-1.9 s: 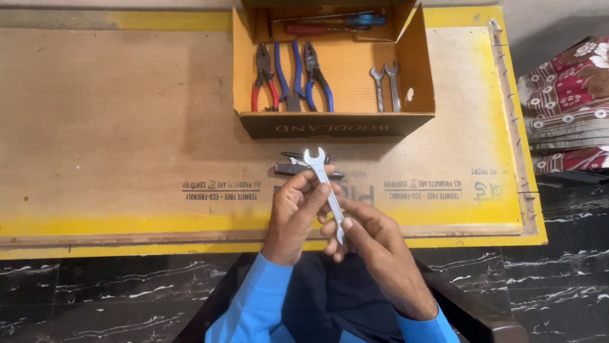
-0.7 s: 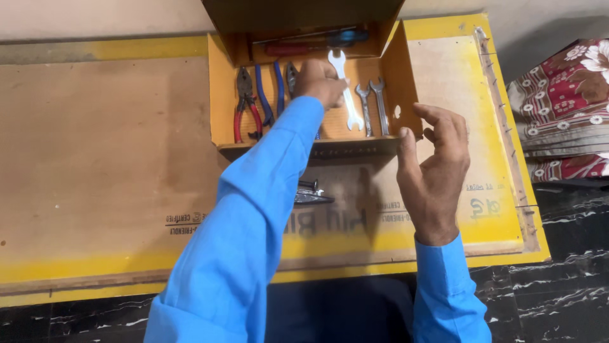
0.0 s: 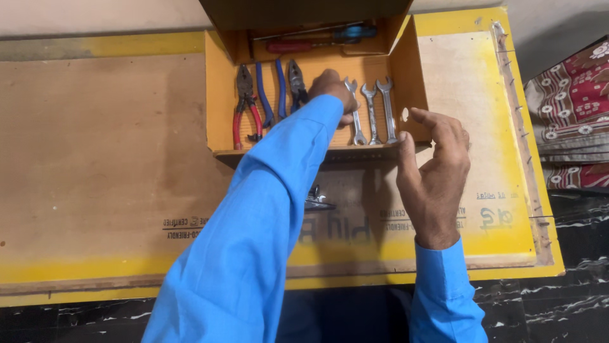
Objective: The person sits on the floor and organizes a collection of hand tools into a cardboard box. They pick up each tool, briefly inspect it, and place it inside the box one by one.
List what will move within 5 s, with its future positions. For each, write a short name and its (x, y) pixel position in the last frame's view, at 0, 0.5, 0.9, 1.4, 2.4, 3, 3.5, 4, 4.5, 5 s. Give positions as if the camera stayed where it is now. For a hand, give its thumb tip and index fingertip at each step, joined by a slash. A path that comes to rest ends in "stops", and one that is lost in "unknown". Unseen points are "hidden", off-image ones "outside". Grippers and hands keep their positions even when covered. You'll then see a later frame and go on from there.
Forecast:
large silver open-end wrench: (355, 112) (356, 114) (357, 114) (357, 115) (357, 113) (338, 132) stops
long steel nail: (313, 191) (313, 191) (313, 191) (313, 191) (313, 191) (313, 191) (283, 193) (313, 194) (333, 193) (321, 226)
dark flat metal chisel: (314, 206) (314, 206) (314, 206) (314, 206) (314, 206) (314, 206) (285, 207) (287, 208) (285, 213) (284, 218)
left hand: (354, 101)/(340, 96) (352, 109)/(335, 80) (356, 112)/(345, 80) (355, 119)/(347, 77) (362, 122)/(344, 113) (274, 213)/(270, 204) (276, 215)/(275, 206) (274, 214)/(275, 205) (274, 218)/(273, 207) (313, 240)/(298, 216)
right hand: (406, 138)/(413, 116) (401, 136)/(407, 115) (395, 139)/(402, 118) (394, 137)/(397, 123) (392, 146)/(395, 133) (332, 210)/(333, 194) (304, 199)/(305, 186) (335, 198)/(338, 188) (356, 191)/(358, 188) (346, 210)/(347, 204)

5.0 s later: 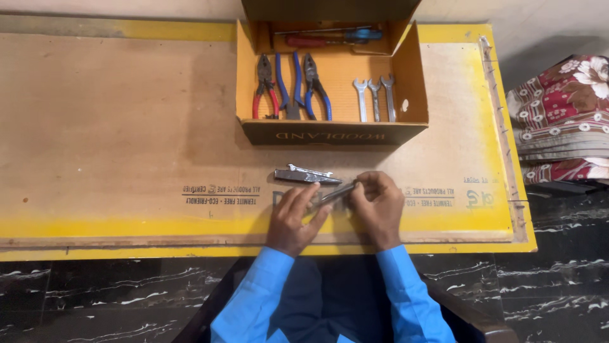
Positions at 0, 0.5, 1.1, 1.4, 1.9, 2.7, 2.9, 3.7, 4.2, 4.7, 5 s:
long steel nail: (335, 193) (329, 193) (329, 192) (335, 187) (342, 187) (353, 84) (346, 77) (336, 102) stops
left hand: (328, 207)/(315, 184) (324, 199)/(319, 192) (315, 192)/(316, 194) (320, 194)/(318, 192) (326, 197)/(323, 190) (339, 116)/(336, 119) (335, 86)/(332, 90) (322, 91)/(316, 102) (323, 92)/(318, 102) (324, 86)/(322, 89) (287, 142)/(291, 131)
right hand: (357, 181)/(358, 176) (353, 190)/(350, 182) (344, 195)/(344, 180) (348, 189)/(346, 177) (353, 185)/(350, 174) (350, 83)/(360, 61) (342, 70)/(351, 46) (331, 95)/(341, 80) (333, 93)/(343, 81) (335, 79)/(342, 60) (347, 133)/(346, 126)

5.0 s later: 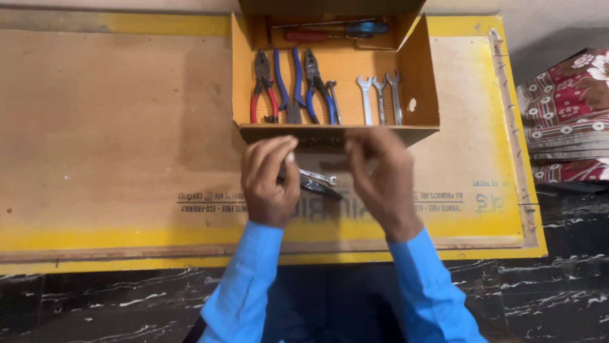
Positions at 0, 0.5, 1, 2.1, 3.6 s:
dark flat metal chisel: (314, 186) (306, 183) (312, 182) (316, 184) (315, 202)
left hand: (288, 154)/(292, 144) (292, 189)/(286, 168) (296, 189)/(289, 172) (302, 192)/(293, 179) (312, 200)/(315, 183)
right hand: (353, 145)/(352, 137) (318, 200)/(321, 185) (329, 190)/(327, 176) (335, 184)/(332, 182) (325, 222)/(323, 207)

